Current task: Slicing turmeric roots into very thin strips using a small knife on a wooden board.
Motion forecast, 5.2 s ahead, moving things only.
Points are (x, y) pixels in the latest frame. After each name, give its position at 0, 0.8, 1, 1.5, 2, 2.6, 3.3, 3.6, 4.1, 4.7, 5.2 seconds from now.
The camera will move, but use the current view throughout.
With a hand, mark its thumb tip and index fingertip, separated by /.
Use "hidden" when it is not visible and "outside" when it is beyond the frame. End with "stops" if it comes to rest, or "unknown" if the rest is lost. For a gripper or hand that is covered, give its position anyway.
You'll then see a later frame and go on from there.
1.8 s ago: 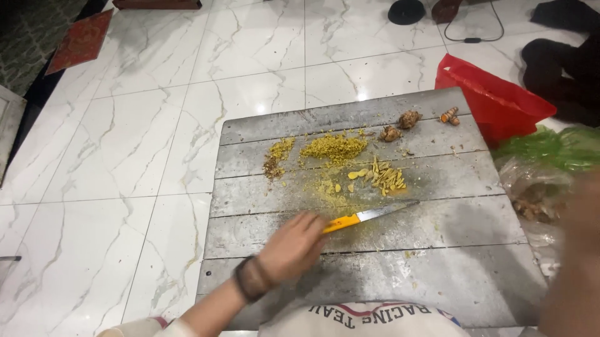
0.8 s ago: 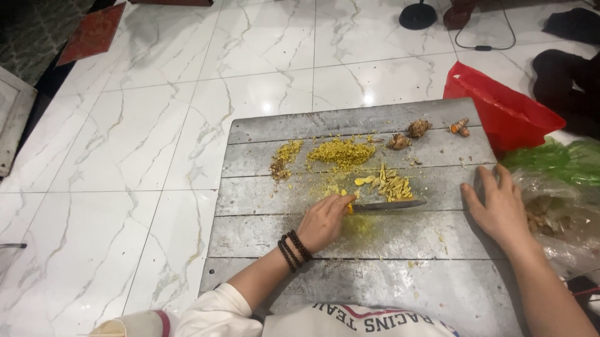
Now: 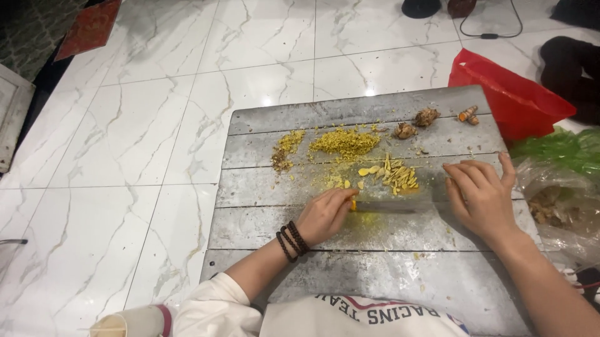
small knife with yellow handle: (361, 206) (368, 213) (371, 212) (367, 214) (330, 172) (278, 79) (402, 208) (399, 209) (385, 187) (395, 199) (392, 203)
yellow turmeric slices: (367, 171) (367, 171) (367, 171) (367, 171) (366, 161) (417, 173) (431, 197) (433, 203) (425, 193) (424, 196) (421, 197)
left hand: (349, 203)/(356, 189) (360, 212)/(364, 204) (363, 212)/(364, 203) (362, 209)/(355, 210) (320, 178)/(325, 177) (289, 105)/(287, 83) (398, 217)/(424, 198) (378, 217)/(408, 198) (372, 199)/(390, 178) (376, 212)/(397, 192) (375, 210)/(398, 198)
right hand: (449, 180)/(446, 165) (430, 194)/(420, 179) (424, 196)/(413, 181) (379, 170)/(376, 162) (367, 170)/(364, 165) (425, 178)/(415, 167) (442, 200)/(433, 191) (450, 206)/(442, 200) (440, 202)/(431, 191) (442, 204)/(439, 195) (432, 215)/(425, 208)

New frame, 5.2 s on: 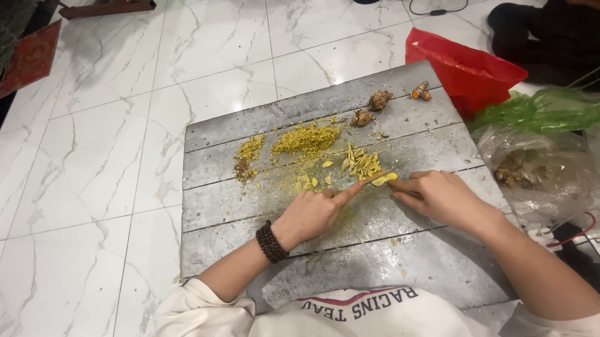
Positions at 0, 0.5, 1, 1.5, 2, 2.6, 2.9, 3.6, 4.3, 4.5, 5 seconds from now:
small knife with yellow handle: (354, 190) (367, 187) (369, 180) (363, 182) (363, 183) (364, 189) (362, 190) (363, 190) (367, 191) (369, 193) (374, 189)
yellow turmeric slices: (384, 179) (391, 169) (392, 171) stops
left hand: (340, 200)/(361, 184) (351, 202)/(376, 180) (349, 201)/(369, 177) (348, 199)/(365, 172) (348, 199)/(365, 172) (345, 207)/(370, 181) (346, 206)/(370, 181) (347, 205)/(370, 183) (347, 204)/(373, 183) (346, 208)/(375, 183) (356, 207)/(378, 181)
right hand: (398, 195)/(393, 188) (404, 190)/(399, 179) (406, 185)/(399, 178) (405, 182)/(399, 178) (406, 177)/(402, 168) (408, 169)/(407, 159) (406, 170)/(403, 162) (406, 173)/(401, 166) (404, 178)/(400, 172) (398, 180)/(402, 173) (385, 191)/(399, 181)

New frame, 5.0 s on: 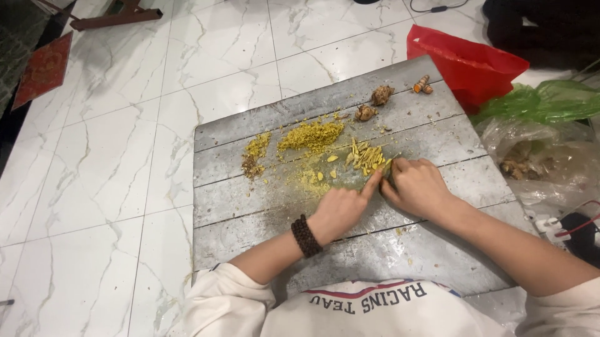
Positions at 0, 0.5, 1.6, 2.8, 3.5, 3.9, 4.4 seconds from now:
small knife with yellow handle: (374, 182) (375, 189) (366, 192) (370, 190) (378, 191) (376, 191) (360, 202)
left hand: (357, 200)/(377, 174) (358, 213)/(376, 181) (353, 217)/(366, 181) (351, 210)/(374, 180) (358, 213)/(379, 180) (360, 215)/(378, 182) (342, 230)/(359, 192)

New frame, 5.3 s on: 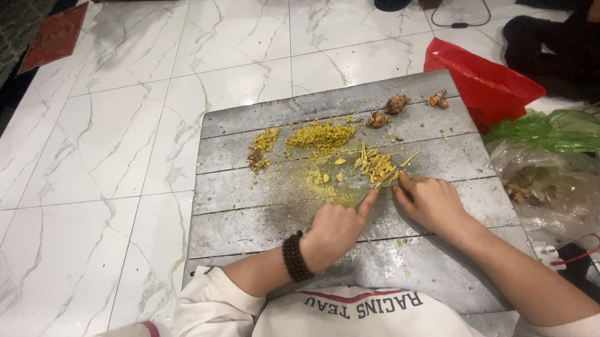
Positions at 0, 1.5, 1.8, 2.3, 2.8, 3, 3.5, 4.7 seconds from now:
small knife with yellow handle: (371, 198) (384, 192) (379, 191) (382, 189) (375, 195) (377, 194) (371, 204) (375, 202)
left hand: (350, 219)/(372, 192) (358, 202)/(388, 181) (359, 204)/(384, 180) (363, 207)/(385, 182) (360, 213)/(381, 181) (362, 211)/(381, 179) (347, 227)/(370, 197) (350, 219)/(379, 193)
right hand: (398, 190)/(402, 178) (395, 193)/(401, 181) (389, 196)/(395, 182) (391, 194)/(396, 185) (393, 196)/(402, 197) (390, 195)/(401, 196) (393, 196)/(398, 191) (399, 197)/(400, 183)

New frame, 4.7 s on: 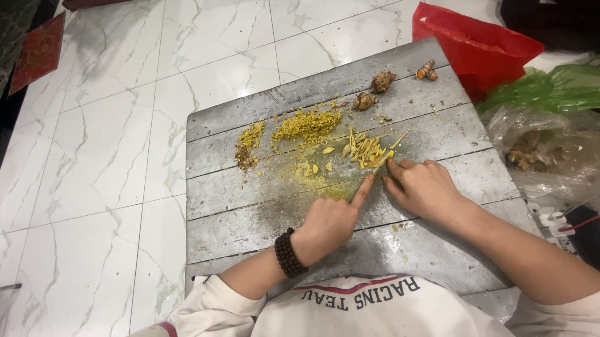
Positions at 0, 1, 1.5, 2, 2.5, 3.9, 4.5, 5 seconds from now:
left hand: (341, 208)/(368, 178) (348, 216)/(368, 180) (347, 216)/(369, 180) (348, 216)/(368, 179) (345, 212)/(367, 180) (346, 195)/(369, 172) (346, 194)/(370, 170) (355, 202)/(368, 167)
right hand: (391, 179)/(392, 164) (393, 166)/(393, 154) (393, 166)/(396, 157) (393, 165)/(396, 156) (393, 164)/(391, 155) (397, 164)/(394, 155) (396, 163)/(396, 149) (390, 173)/(395, 152)

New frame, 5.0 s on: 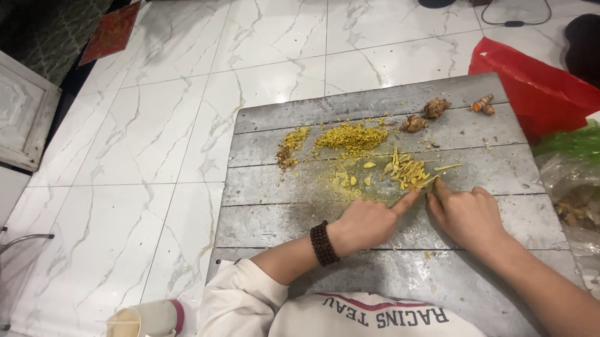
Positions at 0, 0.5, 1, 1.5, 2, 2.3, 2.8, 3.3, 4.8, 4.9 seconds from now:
small knife with yellow handle: (409, 198) (422, 193) (412, 198) (408, 203) (422, 193) (410, 199) (410, 199) (406, 199) stops
left hand: (394, 219)/(414, 187) (414, 210)/(429, 178) (400, 218)/(417, 186) (389, 224)/(414, 194) (401, 208)/(427, 178) (387, 216)/(414, 190) (389, 216)/(419, 190) (391, 215)/(412, 185) stops
right hand: (433, 197)/(442, 177) (437, 193)/(442, 189) (429, 194)/(440, 194) (433, 195)/(443, 188) (429, 200)/(434, 186) (441, 196)/(441, 185) (448, 188)/(446, 173) (445, 190)/(442, 177) (443, 183)/(442, 173) (451, 175)/(448, 163)

